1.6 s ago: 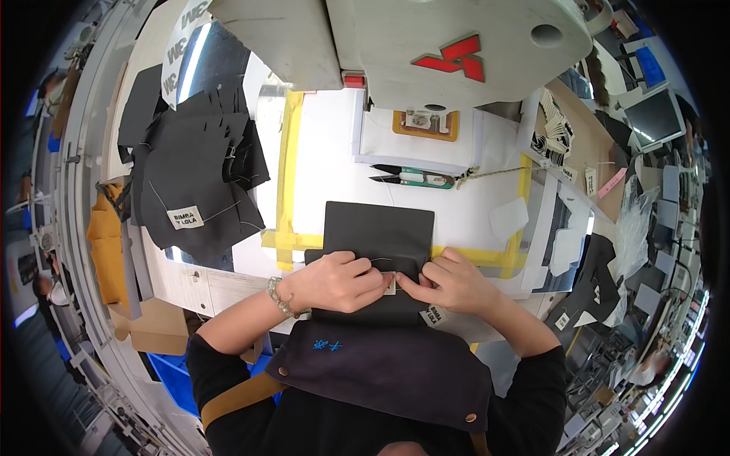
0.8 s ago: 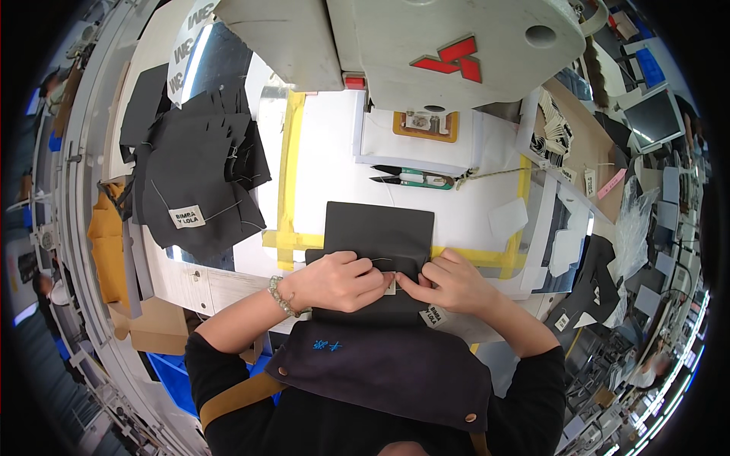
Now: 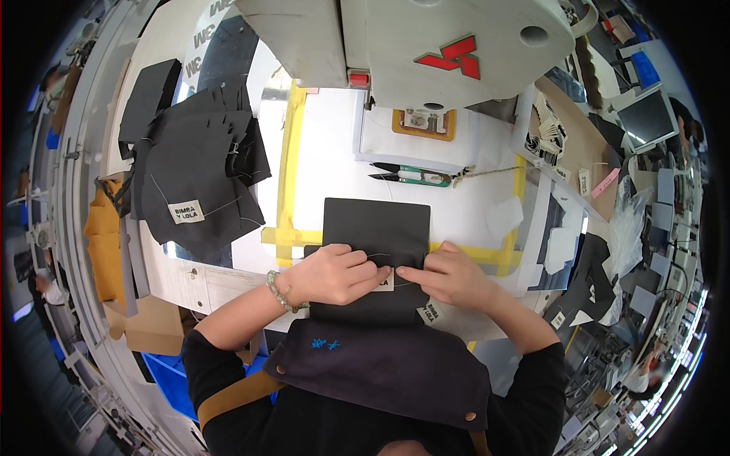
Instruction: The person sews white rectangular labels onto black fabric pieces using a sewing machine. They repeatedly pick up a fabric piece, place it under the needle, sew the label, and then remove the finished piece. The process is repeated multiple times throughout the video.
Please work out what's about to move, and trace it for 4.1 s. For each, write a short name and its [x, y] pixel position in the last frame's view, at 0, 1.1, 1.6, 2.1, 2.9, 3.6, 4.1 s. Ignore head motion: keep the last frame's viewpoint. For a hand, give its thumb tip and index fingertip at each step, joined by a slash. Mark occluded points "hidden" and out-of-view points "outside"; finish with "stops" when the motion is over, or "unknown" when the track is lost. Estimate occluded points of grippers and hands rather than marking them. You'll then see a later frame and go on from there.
black fabric piece with sewn white label: [370, 282] [365, 268] [393, 255] [401, 264] [399, 268] [394, 270] [395, 272]
left hand: [370, 274]/[384, 268] [338, 229]/[336, 200] [362, 267]/[367, 239] [374, 283]/[371, 242] [378, 287]/[370, 247] [377, 290]/[369, 250] [379, 292]/[373, 253]
right hand: [422, 279]/[401, 273] [412, 247]/[395, 234] [446, 233]/[439, 223] [463, 244]/[465, 235] [465, 248]/[475, 225] [434, 294]/[443, 239] [432, 291]/[462, 254]

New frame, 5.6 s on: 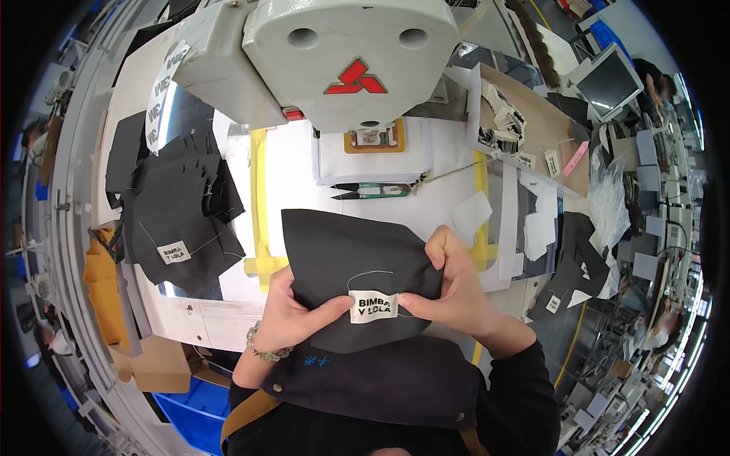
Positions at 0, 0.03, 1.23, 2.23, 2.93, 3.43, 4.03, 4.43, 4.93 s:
black fabric piece with sewn white label: [362, 283] [362, 283] [371, 281] [377, 264] [375, 281] [323, 293] [188, 215] [175, 220] [175, 220]
green thread snips: [373, 190] [373, 190] [373, 190] [373, 190] [373, 190] [373, 190] [373, 190] [377, 191] [410, 233]
white backing patch: [471, 212] [471, 212] [471, 212] [471, 212] [471, 212] [471, 212] [471, 212] [491, 196] [487, 218]
left hand: [350, 303]/[341, 267] [351, 302]/[341, 267] [357, 300]/[347, 266] [357, 278]/[346, 234] [346, 316]/[344, 315] [286, 271]/[293, 269] [166, 197]/[144, 179] [347, 213]/[354, 188] [383, 244]/[399, 227]
right hand: [400, 300]/[435, 264] [400, 301]/[435, 265] [410, 300]/[435, 263] [426, 277]/[427, 214] [449, 272]/[425, 266] [413, 285]/[423, 241] [446, 234]/[442, 218] [473, 196]/[477, 179] [479, 227]/[482, 210]

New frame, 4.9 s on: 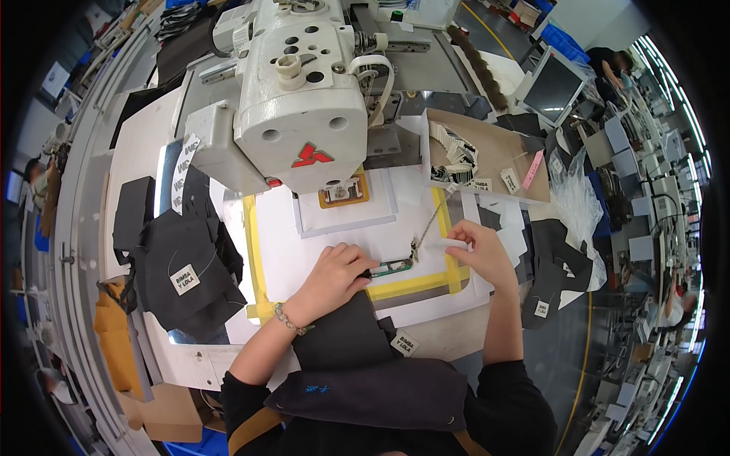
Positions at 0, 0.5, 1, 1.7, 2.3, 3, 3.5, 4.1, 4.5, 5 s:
green thread snips: [384, 269] hidden hidden [375, 271] [375, 271] [375, 271] [375, 271] [375, 271] [395, 267] [418, 243]
white backing patch: [453, 244] [383, 267] [382, 262] [344, 220] [349, 213] hidden hidden hidden hidden [344, 192]
white backing patch: hidden [385, 269] [392, 270] [462, 236] stops
left hand: [365, 283]/[376, 266] [372, 272]/[373, 248] [369, 271]/[369, 265] [340, 232]/[342, 226] [340, 233]/[347, 219] [362, 234]/[358, 200] [365, 232]/[357, 196] [360, 226]/[359, 191] [353, 226]/[361, 204] [343, 319]/[347, 315]
right hand: [450, 254]/[450, 238] [384, 281]/[387, 251] [386, 277]/[389, 254] [459, 233]/[465, 220] [365, 248]/[354, 223] [357, 241]/[352, 216] [355, 242]/[351, 216] [366, 251]/[360, 230] [397, 285]/[396, 268] [404, 282]/[404, 268]

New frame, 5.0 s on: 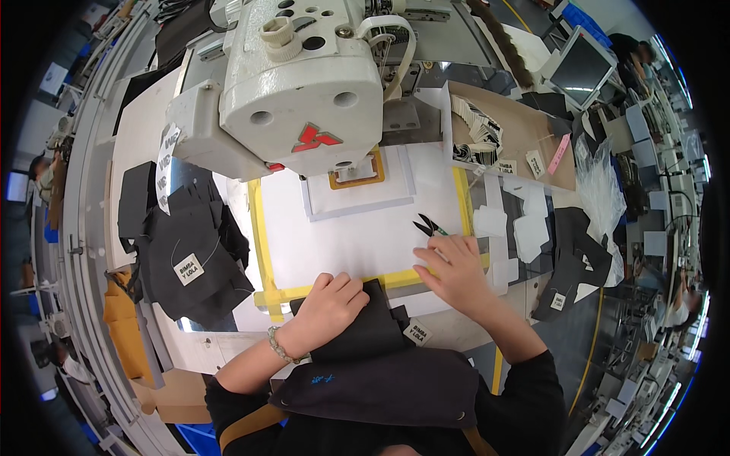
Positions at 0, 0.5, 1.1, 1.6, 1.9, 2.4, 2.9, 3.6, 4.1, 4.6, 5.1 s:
plain black fabric piece: [350, 321] [347, 322] [400, 252] [403, 248] [411, 232] [376, 184] [355, 163] [354, 159] [354, 173] [356, 180] [356, 181]
left hand: [354, 306]/[359, 302] [350, 316]/[360, 309] [389, 309]/[407, 281] [361, 297]/[374, 285] [363, 277]/[376, 265] [340, 225]/[348, 208] [320, 196]/[321, 186] [315, 185]/[315, 177] [324, 219]/[313, 197] [324, 222]/[318, 216] [322, 223]/[317, 219]
right hand: [420, 268]/[420, 254] [394, 340]/[388, 328] [425, 279]/[432, 228] [439, 272]/[443, 216] [442, 260]/[458, 204] [421, 238]/[420, 186] [397, 196]/[390, 185] [389, 174]/[391, 173] [398, 211]/[388, 195] [407, 214]/[395, 201] [415, 209]/[406, 200]

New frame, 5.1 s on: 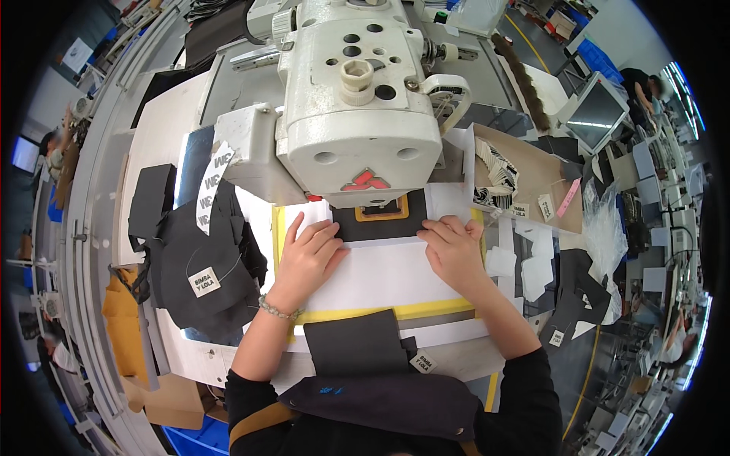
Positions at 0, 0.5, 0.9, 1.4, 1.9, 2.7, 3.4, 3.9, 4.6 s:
white BIMBA Y LOLA label: [423, 363] [423, 363] [423, 363] [423, 363] [423, 363] [423, 363] [424, 355] [394, 270] [372, 208]
left hand: [341, 251]/[337, 246] [343, 251]/[336, 245] [342, 252]/[336, 244] [342, 251]/[341, 235] [341, 255]/[343, 239] [339, 252]/[341, 239] [345, 264]/[350, 249] [378, 273]/[378, 267] [360, 235]/[369, 217]
right hand: [431, 245]/[424, 236] [425, 227]/[418, 208] [426, 229]/[417, 208] [426, 229]/[420, 209] [424, 255]/[421, 230] [420, 261]/[420, 233] [435, 358]/[433, 352] [389, 279]/[391, 262] [388, 219]/[380, 207]

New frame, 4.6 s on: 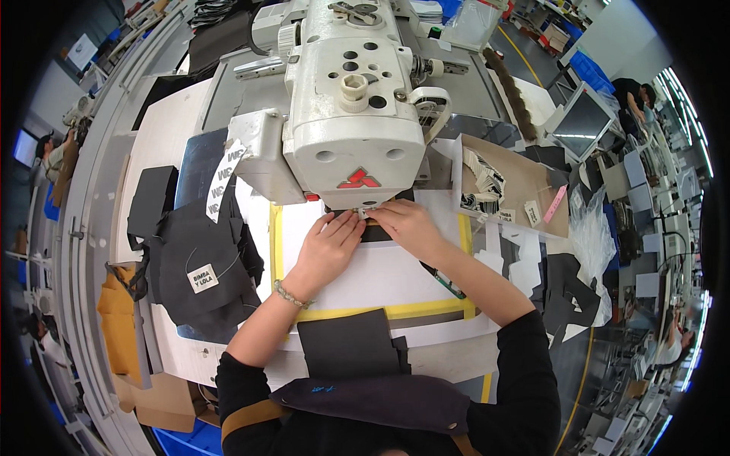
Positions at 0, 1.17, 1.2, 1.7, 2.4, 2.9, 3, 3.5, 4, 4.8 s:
left hand: [353, 239]/[361, 222] [284, 404]/[285, 388] [268, 435]/[268, 417] [325, 380]/[314, 358] [356, 250]/[340, 204] [360, 248]/[338, 209] [360, 247]/[337, 210] [361, 246]/[342, 208] [360, 246]/[341, 205] [353, 230]/[342, 195]
right hand: [379, 224]/[372, 212] [384, 239]/[381, 214] [383, 239]/[380, 215] [385, 239]/[373, 218] [380, 241]/[367, 216] [378, 243]/[364, 217] [379, 243]/[366, 219] [391, 236]/[376, 217] [389, 235]/[374, 218] [384, 220]/[374, 206]

